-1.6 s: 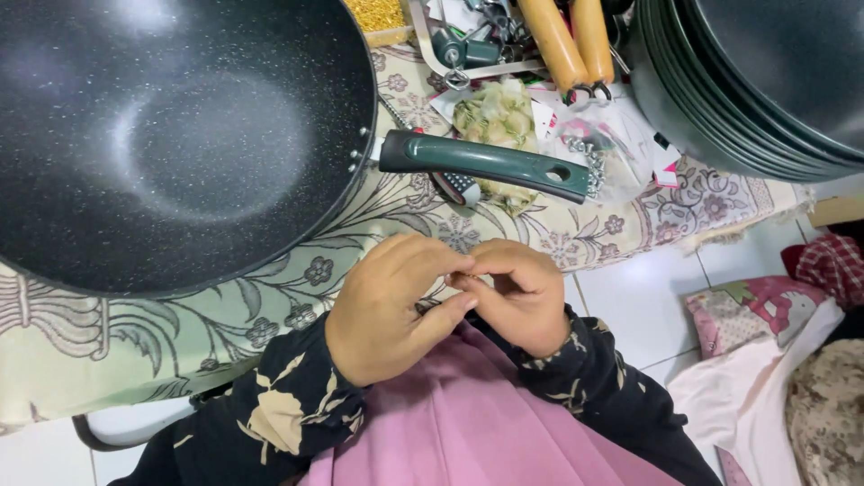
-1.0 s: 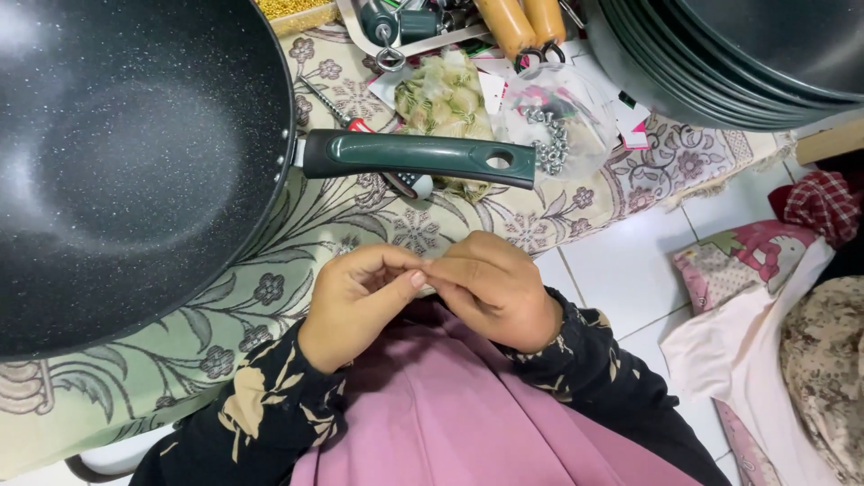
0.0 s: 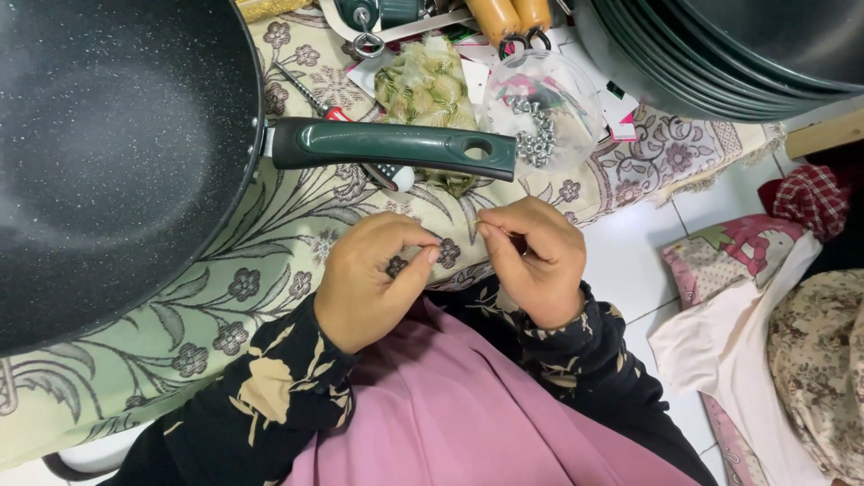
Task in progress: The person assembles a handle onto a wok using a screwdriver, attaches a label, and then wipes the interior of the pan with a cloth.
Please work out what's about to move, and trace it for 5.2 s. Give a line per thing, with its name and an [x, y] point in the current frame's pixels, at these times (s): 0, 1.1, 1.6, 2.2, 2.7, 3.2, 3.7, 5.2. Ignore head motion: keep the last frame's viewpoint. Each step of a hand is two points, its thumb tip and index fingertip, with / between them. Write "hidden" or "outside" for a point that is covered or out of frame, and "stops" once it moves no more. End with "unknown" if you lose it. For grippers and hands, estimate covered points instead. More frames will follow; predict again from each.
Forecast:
thin gold bead chain: [475, 229] [504, 189] [503, 187] hidden hidden hidden hidden hidden
left hand: [433, 245]/[439, 248] [465, 97]/[462, 81] [461, 89]/[451, 94] [472, 124]/[471, 85] [472, 136]/[462, 110] [468, 133]/[453, 151] [459, 121]/[455, 94] [398, 206]/[409, 200]
right hand: [485, 224]/[478, 213] [513, 183]/[511, 178] [512, 186]/[507, 181] [512, 187]/[510, 186] [511, 188]/[509, 184] [517, 187]/[514, 186] [508, 188]/[507, 186] [465, 153]/[466, 149]

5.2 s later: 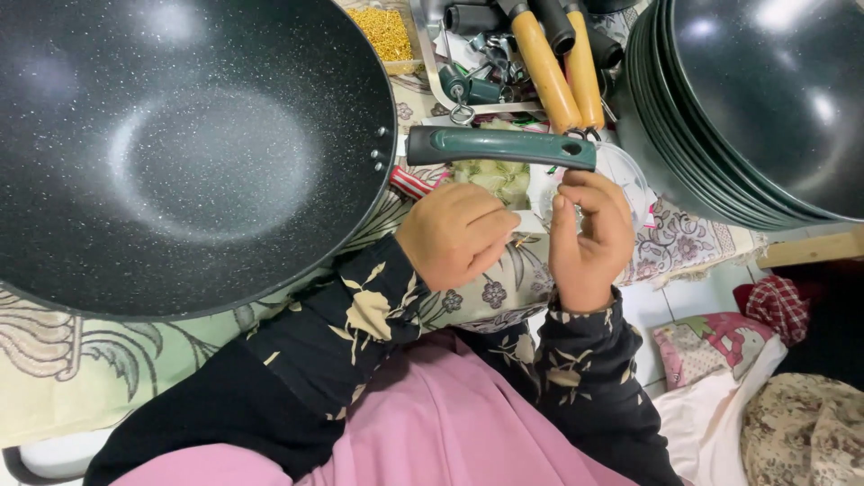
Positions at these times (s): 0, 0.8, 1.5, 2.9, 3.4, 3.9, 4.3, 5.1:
thin gold bead chain: hidden [502, 192] [490, 187] [494, 201] [515, 210] [541, 249] [525, 255] [514, 235]
pink and white label tag: [528, 224] [494, 202] [482, 196] [487, 211] [527, 222] [535, 245] [522, 264] [530, 234]
left hand: [509, 224]/[515, 222] [487, 208]/[496, 176] [477, 205]/[487, 178] [483, 199]/[486, 192] [492, 205]/[493, 201] [521, 245]/[528, 251] [517, 229]/[520, 226] [504, 215]/[502, 213]
right hand: [564, 193]/[563, 190] [514, 191]/[517, 184] [496, 190]/[496, 186] [493, 210]/[496, 193] [546, 228]/[546, 218] [561, 244]/[557, 239] [550, 249]/[548, 236] [526, 265]/[537, 250]

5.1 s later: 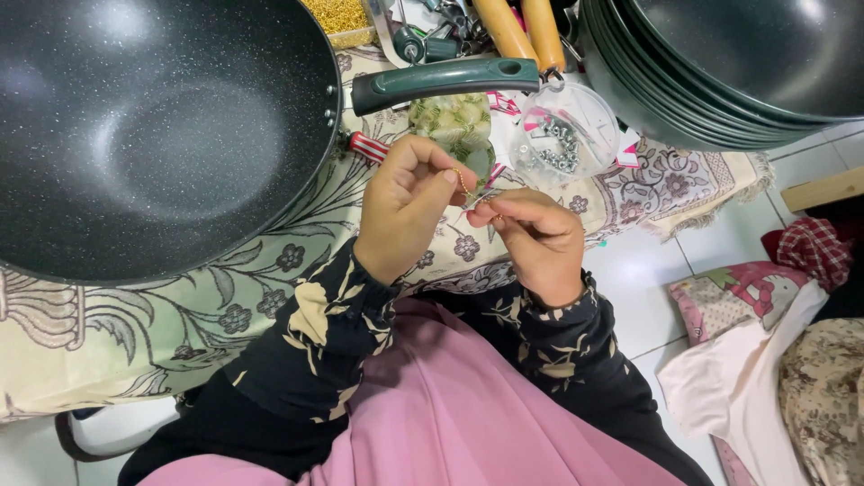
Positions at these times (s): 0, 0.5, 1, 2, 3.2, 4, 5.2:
thin gold bead chain: [467, 192] [503, 195] [537, 181] [496, 76] [497, 87] hidden [521, 87]
pink and white label tag: [483, 189] [497, 179] [500, 158] [506, 119] [514, 134] stops
left hand: [451, 171]/[448, 168] [482, 162]/[490, 162] [511, 154]/[515, 168] [490, 120]/[494, 102] [499, 122]/[505, 100] [509, 123]/[511, 102] [521, 111]/[520, 103]
right hand: [488, 224]/[493, 206] [514, 205]/[519, 189] [529, 187]/[527, 168] [514, 67]/[510, 60] [516, 84]/[492, 76] [520, 86]/[499, 79] [527, 95]/[509, 77]

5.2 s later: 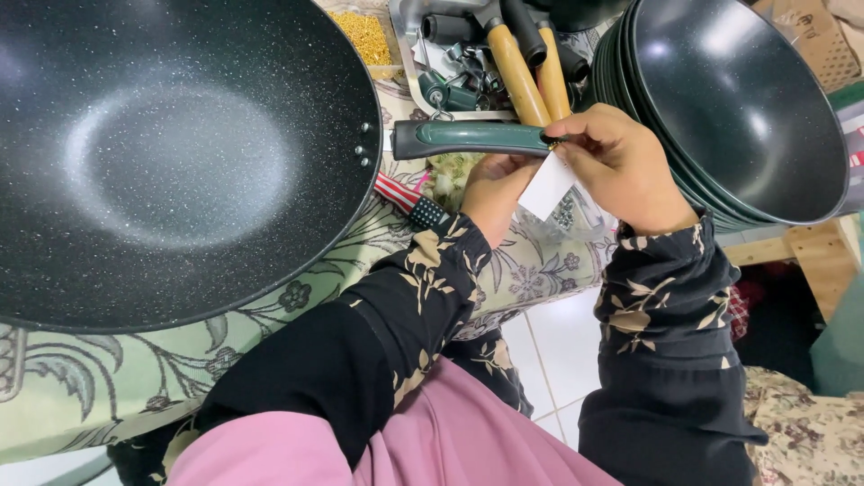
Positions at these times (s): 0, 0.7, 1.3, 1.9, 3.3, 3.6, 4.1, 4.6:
thin gold bead chain: [552, 144] [557, 153] [558, 155] [553, 158] [548, 161] [549, 165] [559, 161] [560, 162]
left hand: [544, 164]/[542, 156] [541, 164]/[541, 156] [533, 168]/[535, 160] [538, 167]/[543, 157] [532, 173]/[537, 158] [530, 169]/[531, 160] [532, 176]/[533, 172] [531, 189]/[534, 182]
right hand: [563, 153]/[550, 136] [579, 157]/[578, 149] [602, 158]/[603, 165] [555, 188]/[587, 170] [546, 197]/[553, 192] [554, 203]/[558, 195] [592, 189]/[593, 174] [585, 181]/[574, 162]

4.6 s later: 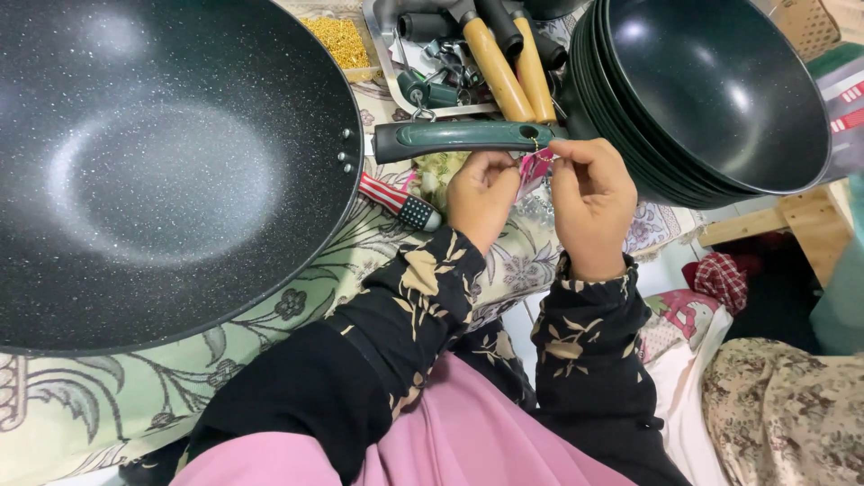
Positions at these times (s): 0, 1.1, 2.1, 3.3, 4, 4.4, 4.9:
pink and white label tag: [535, 167] [539, 156] hidden hidden [559, 139] [557, 148] [553, 146]
left hand: [513, 177]/[516, 169] [535, 133]/[533, 130] [536, 148]/[531, 148] [541, 150]/[539, 147] [545, 148]/[545, 144] [536, 149]/[535, 150] [530, 150]/[531, 151]
right hand: [563, 164]/[549, 146] [554, 157]/[542, 141] [536, 167]/[543, 151] [546, 167]/[541, 152] [546, 157]/[569, 143] [541, 153]/[568, 145] [538, 151]/[569, 151]

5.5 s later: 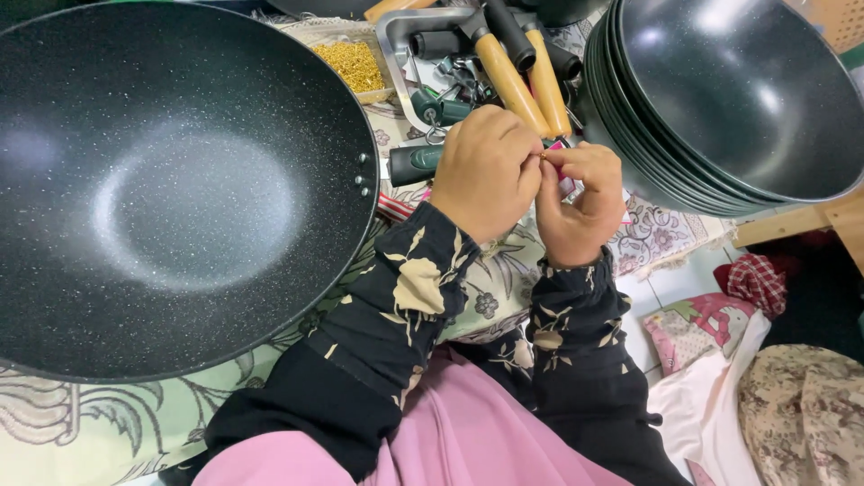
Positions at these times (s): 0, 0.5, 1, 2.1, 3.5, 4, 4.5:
right hand: [542, 151]/[561, 172] [542, 153]/[559, 191] [544, 157]/[560, 188] [542, 166]/[548, 165] [546, 156]/[545, 165] [542, 151]/[549, 155] [546, 151]/[549, 156]

